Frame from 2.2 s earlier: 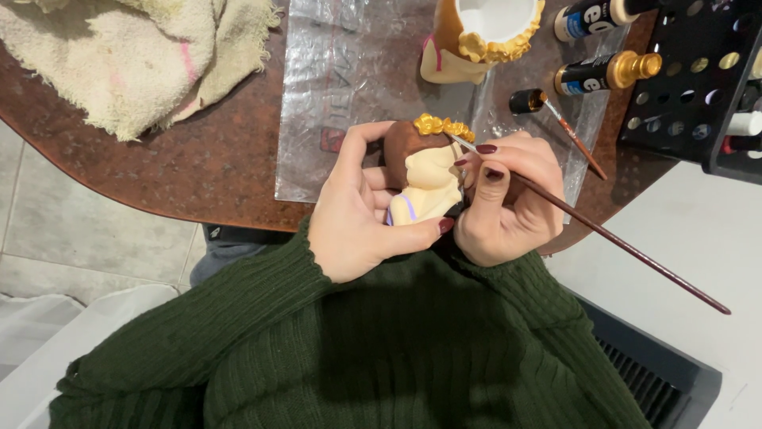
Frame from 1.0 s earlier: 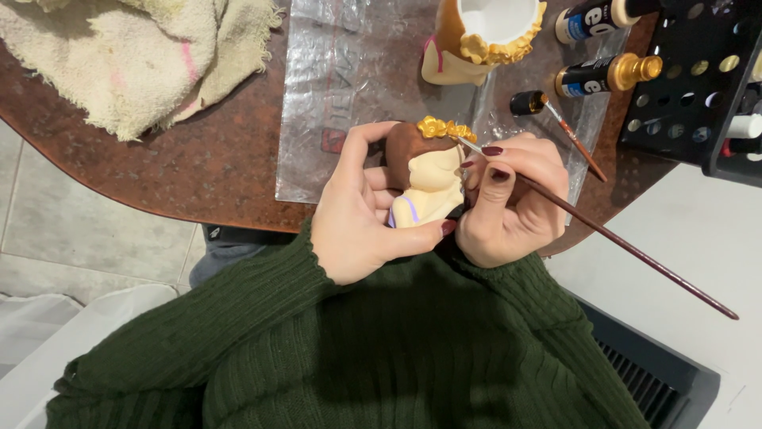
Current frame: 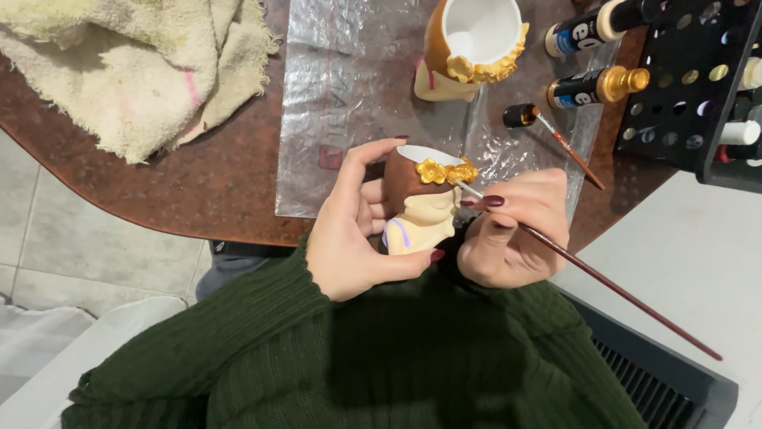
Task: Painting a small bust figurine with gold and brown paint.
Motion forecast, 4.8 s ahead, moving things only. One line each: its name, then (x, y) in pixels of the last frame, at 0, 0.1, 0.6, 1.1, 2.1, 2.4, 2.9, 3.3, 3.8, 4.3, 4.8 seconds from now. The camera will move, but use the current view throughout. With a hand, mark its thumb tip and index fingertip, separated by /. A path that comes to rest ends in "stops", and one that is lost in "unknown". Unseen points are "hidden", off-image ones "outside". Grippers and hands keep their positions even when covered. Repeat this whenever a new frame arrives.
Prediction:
bust figurine with dark brown hair, gold crown and purple strap: (424, 199) (425, 199) (424, 200) (423, 201) (408, 201) stops
long fine paintbrush with dark red handle: (588, 269) (599, 269) (603, 266) (614, 263) (748, 92) (749, 87) (642, 172) (610, 166) (603, 153) stops
left hand: (430, 261)/(399, 142) (431, 260)/(400, 144) (430, 262)/(399, 144) (430, 261)/(399, 144) (417, 249)/(388, 147) (419, 251)/(389, 149) (417, 256)/(389, 154) stops
right hand: (494, 214)/(502, 198) (495, 215)/(500, 199) (499, 211)/(504, 195) (508, 213)/(514, 200) (719, 83)/(709, 93) (703, 76)/(695, 90) (573, 173)/(575, 170) (515, 166)/(510, 159) (506, 163)/(499, 164) stops

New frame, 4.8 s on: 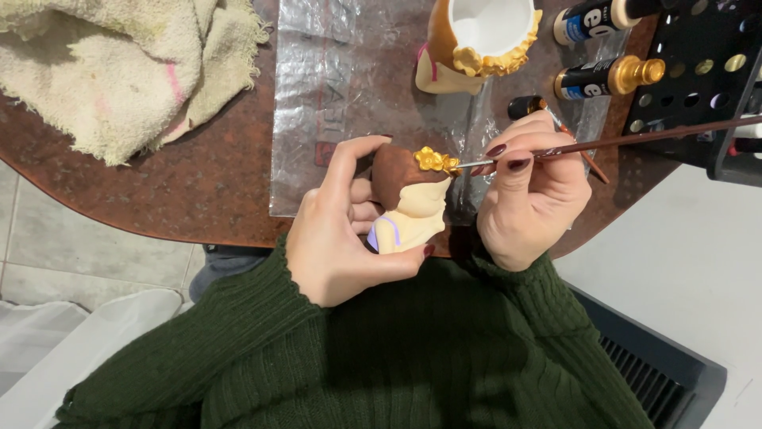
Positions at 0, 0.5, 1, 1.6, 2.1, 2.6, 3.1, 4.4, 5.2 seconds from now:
bust figurine with dark brown hair, gold crown and purple strap: (410, 197) (411, 196) (410, 197) (410, 197) (412, 206) (403, 212) stops
long fine paintbrush with dark red handle: (617, 141) (618, 148) (616, 152) (616, 149) (641, 247) (565, 318) (569, 318) (580, 311) (659, 288)
left hand: (419, 249)/(384, 142) (421, 249)/(384, 142) (420, 248)/(382, 140) (421, 247)/(384, 140) (410, 271)/(393, 145) (394, 279)/(387, 156) stops
right hand: (512, 152)/(504, 152) (514, 155)/(505, 152) (506, 158)/(498, 154) (510, 155)/(502, 152) (572, 236)/(560, 202) (461, 246)/(475, 247) (474, 265)/(480, 250) (474, 233)/(483, 243) (610, 266)/(598, 228)

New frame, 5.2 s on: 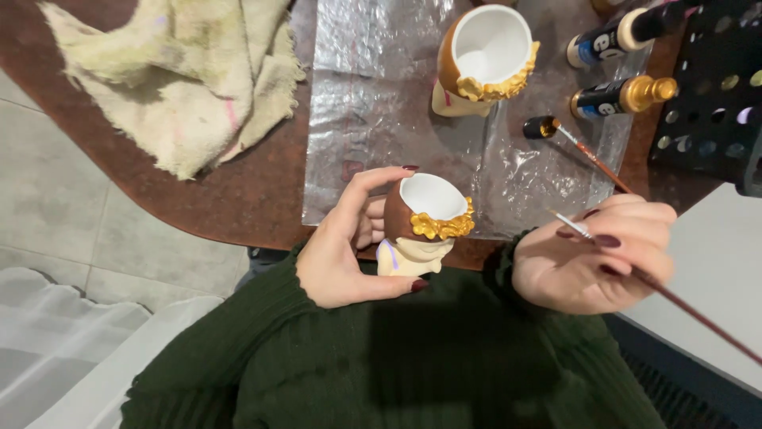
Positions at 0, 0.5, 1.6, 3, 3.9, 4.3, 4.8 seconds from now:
bust figurine with dark brown hair, gold crown and purple strap: (424, 225) (420, 190) (436, 196) stops
long fine paintbrush with dark red handle: (667, 293) outside (673, 232) (659, 259) (659, 266) outside outside
left hand: (415, 287)/(409, 173) (430, 232)/(396, 128) (445, 241)/(414, 138) stops
right hand: (615, 270)/(608, 237) (747, 76)/(713, 88) (555, 205)/(537, 185) (542, 221)/(528, 194) (543, 214)/(532, 188) outside/(723, 102) (718, 69)/(695, 90)

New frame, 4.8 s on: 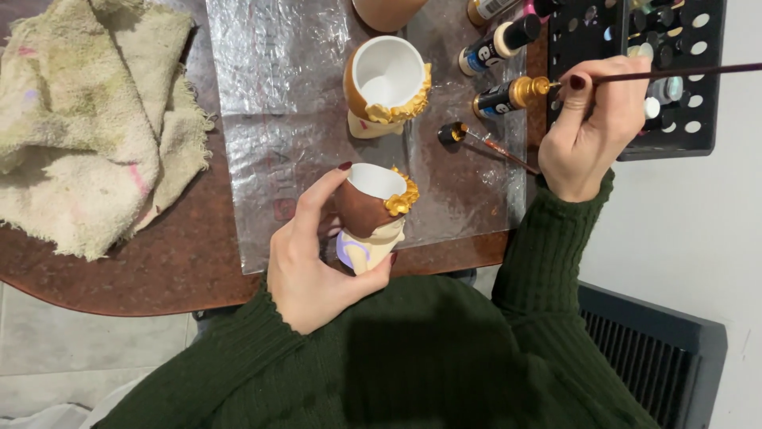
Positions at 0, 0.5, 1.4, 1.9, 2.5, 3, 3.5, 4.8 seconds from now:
long fine paintbrush with dark red handle: (669, 74) (681, 178) (523, 273) (527, 271) (524, 276) (524, 279) (538, 292) (544, 276)
right hand: (581, 64)/(570, 82) (648, 140)/(644, 143) (439, 242)/(438, 220) (441, 236)/(437, 219) (435, 244)/(435, 224) (435, 245)/(435, 227) (434, 246)/(437, 227) (448, 229)/(449, 215)

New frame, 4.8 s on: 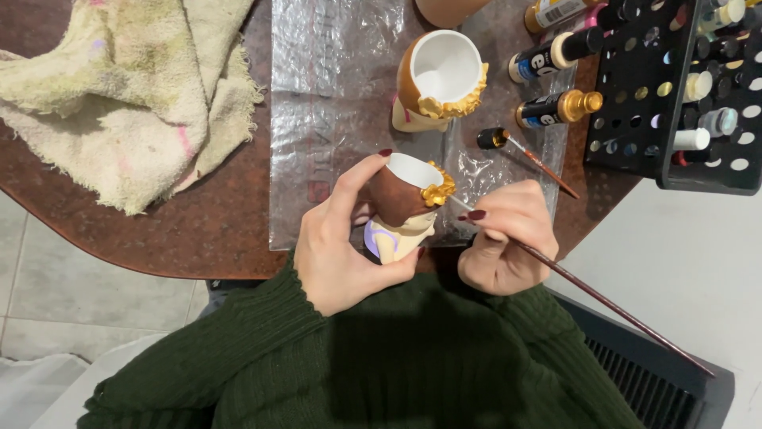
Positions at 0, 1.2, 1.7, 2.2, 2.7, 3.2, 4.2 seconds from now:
bust figurine with dark brown hair, gold crown and purple strap: (405, 205) (405, 207) (408, 208) (408, 208) (412, 206) (390, 215) (403, 205)
long fine paintbrush with dark red handle: (580, 284) (594, 292) (601, 234) (623, 233) (676, 236) outside (758, 129)
left hand: (416, 250)/(381, 151) (417, 252)/(381, 154) (415, 253)/(382, 154) (416, 252)/(383, 154) (394, 273)/(397, 141) (380, 276)/(379, 144) (392, 266)/(386, 141)
right hand: (487, 226)/(487, 213) (500, 243)/(498, 222) (493, 213)/(492, 195) (540, 203)/(534, 188) (642, 205)/(628, 191) (676, 57)/(663, 76) (733, 110)/(727, 106)

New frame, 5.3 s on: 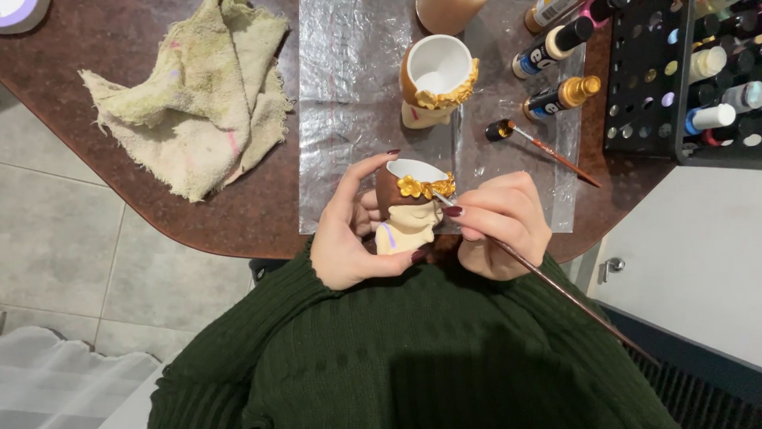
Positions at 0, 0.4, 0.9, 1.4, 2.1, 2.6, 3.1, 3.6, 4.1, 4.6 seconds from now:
bust figurine with dark brown hair, gold crown and purple strap: (413, 205) (413, 207) (413, 206) (371, 205) (340, 194) (289, 19) (299, 7) (312, 2) (328, 1) (328, 1)
long fine paintbrush with dark red handle: (547, 280) (558, 276) (562, 277) (645, 205) (632, 195) (633, 214) (622, 210) (622, 211) (639, 223) (671, 240)
left hand: (413, 256)/(392, 152) (413, 258)/(392, 154) (413, 257)/(390, 153) (360, 253)/(364, 141) (360, 248)/(300, 123) (306, 86)/outside (304, 75)/outside (310, 67)/outside (408, 174)/(364, 87) (441, 123)/(403, 15)
right hand: (454, 221)/(459, 208) (460, 226)/(466, 210) (462, 222)/(466, 211) (608, 187)/(596, 178) (596, 179)/(581, 169) (595, 198)/(577, 186) (588, 200)/(573, 185) (588, 198)/(571, 188) (593, 210)/(578, 197) (616, 225)/(597, 210)

